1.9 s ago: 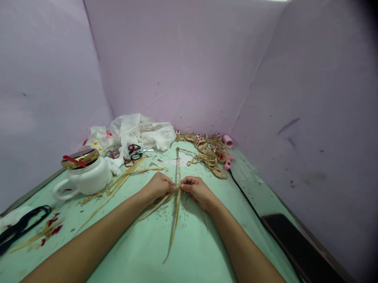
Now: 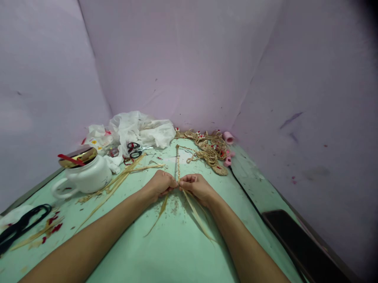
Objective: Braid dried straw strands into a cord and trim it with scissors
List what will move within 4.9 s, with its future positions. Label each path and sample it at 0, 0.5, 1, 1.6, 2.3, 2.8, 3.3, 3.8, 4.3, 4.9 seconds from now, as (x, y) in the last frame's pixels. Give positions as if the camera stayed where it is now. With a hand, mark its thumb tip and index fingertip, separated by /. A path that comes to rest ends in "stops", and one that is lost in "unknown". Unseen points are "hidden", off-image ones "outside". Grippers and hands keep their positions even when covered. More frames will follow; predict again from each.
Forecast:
left hand: (178, 185)/(176, 187) (178, 186)/(176, 187) (176, 187)/(173, 188) (176, 188)/(175, 189) (171, 191)/(171, 195) (172, 185)/(174, 188) (173, 186)/(174, 189) (175, 187)/(173, 189) (172, 190)/(171, 191) (173, 190)/(171, 190)
right hand: (179, 185)/(181, 188) (181, 187)/(183, 188) (178, 194)/(176, 197) (178, 186)/(178, 190) (175, 187)/(176, 190) (175, 186)/(177, 190) (174, 186)/(176, 190) (176, 185)/(177, 189) (177, 189)/(176, 192) (181, 192)/(180, 196)

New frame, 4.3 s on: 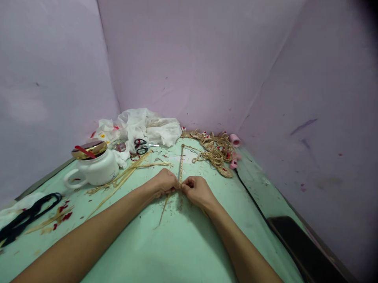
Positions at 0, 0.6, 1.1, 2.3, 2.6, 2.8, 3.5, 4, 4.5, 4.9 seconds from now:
left hand: (178, 188)/(177, 189) (179, 188)/(177, 188) (179, 189)/(177, 191) (178, 196)/(178, 200) (181, 185)/(177, 193) (179, 187)/(180, 191) (179, 190)/(176, 191) (180, 189)/(177, 190) (177, 190)/(177, 191) (177, 193)/(178, 193)
right hand: (183, 188)/(182, 191) (187, 190)/(186, 195) (181, 196)/(178, 201) (180, 188)/(184, 189) (180, 188)/(183, 190) (180, 189)/(182, 189) (182, 194)/(184, 198) (183, 183)/(184, 187) (180, 189)/(184, 191) (185, 184)/(187, 186)

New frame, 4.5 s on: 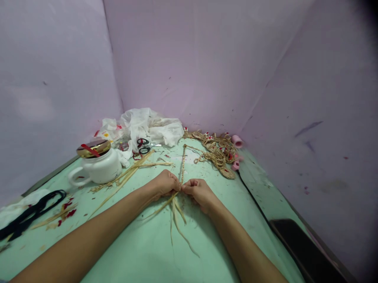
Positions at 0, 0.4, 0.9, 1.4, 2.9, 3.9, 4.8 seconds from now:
dried straw strand: (131, 172) (131, 172) (131, 172) (148, 158) (201, 204) (199, 202) (198, 203)
right hand: (182, 188)/(186, 191) (187, 184)/(189, 186) (144, 156)/(147, 159) (147, 145)/(146, 147) (190, 194)/(186, 190) (188, 191)/(187, 190) (184, 189)/(184, 192)

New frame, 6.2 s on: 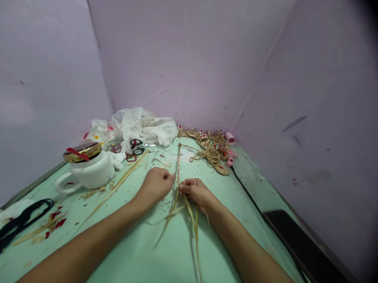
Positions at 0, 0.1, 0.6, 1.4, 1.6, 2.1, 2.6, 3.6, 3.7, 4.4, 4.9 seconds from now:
left hand: (177, 186)/(175, 193) (178, 185)/(177, 191) (176, 190)/(174, 191) (180, 189)/(178, 193) (183, 196)/(179, 198) (178, 192)/(176, 199) (176, 194)/(176, 200) (182, 190)/(182, 193) (182, 193)/(181, 197) stops
right hand: (179, 189)/(181, 193) (179, 189)/(181, 193) (180, 189)/(181, 193) (178, 190)/(184, 187) (179, 191)/(183, 190) (181, 190)/(183, 191) (181, 191)/(183, 193) (183, 191)/(182, 191) (183, 192)/(182, 191) (183, 200)/(181, 203) (183, 189)/(185, 192)

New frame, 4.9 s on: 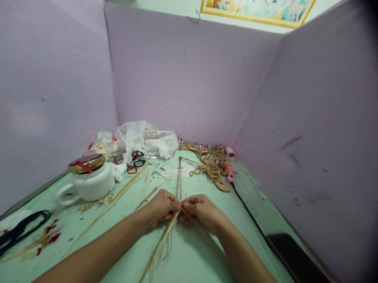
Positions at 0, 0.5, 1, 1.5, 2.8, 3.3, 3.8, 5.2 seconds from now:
braided straw cord: (180, 197) (180, 200) (178, 196) (179, 200) hidden hidden (175, 203) (180, 199)
dried straw strand: (113, 203) (113, 203) (113, 203) (113, 203) (113, 205) (119, 210) (186, 196) (202, 248)
left hand: (179, 209)/(179, 211) (174, 214)/(173, 219) (178, 207)/(177, 216) (177, 214)/(178, 214) unknown
right hand: (183, 205)/(185, 209) (182, 210)/(184, 212) (179, 210)/(181, 213) (182, 215)/(183, 214) (131, 186)/(134, 188) (135, 183)/(135, 184) (166, 162)/(169, 164) (185, 212)/(182, 214)

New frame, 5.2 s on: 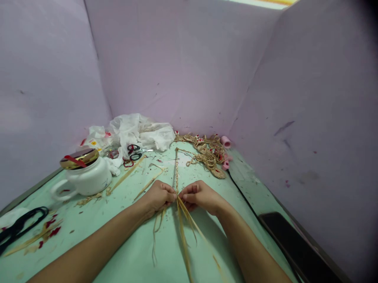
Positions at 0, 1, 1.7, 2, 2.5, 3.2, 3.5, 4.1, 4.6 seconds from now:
dried straw strand: (198, 230) (158, 232) hidden hidden hidden hidden hidden hidden hidden
left hand: (178, 197)/(176, 200) (181, 196)/(177, 201) (174, 203)/(176, 206) (175, 203)/(173, 211) (174, 191)/(171, 201) (176, 198)/(177, 195) (177, 202)/(174, 205) (176, 202)/(174, 206) (177, 201)/(175, 203)
right hand: (181, 199)/(179, 201) (179, 197)/(184, 198) (179, 200)/(180, 200) (178, 200)/(180, 199) (178, 200)/(180, 200) (179, 198)/(179, 196) (179, 203)/(178, 201) (185, 210)/(180, 214) (181, 200)/(181, 204)

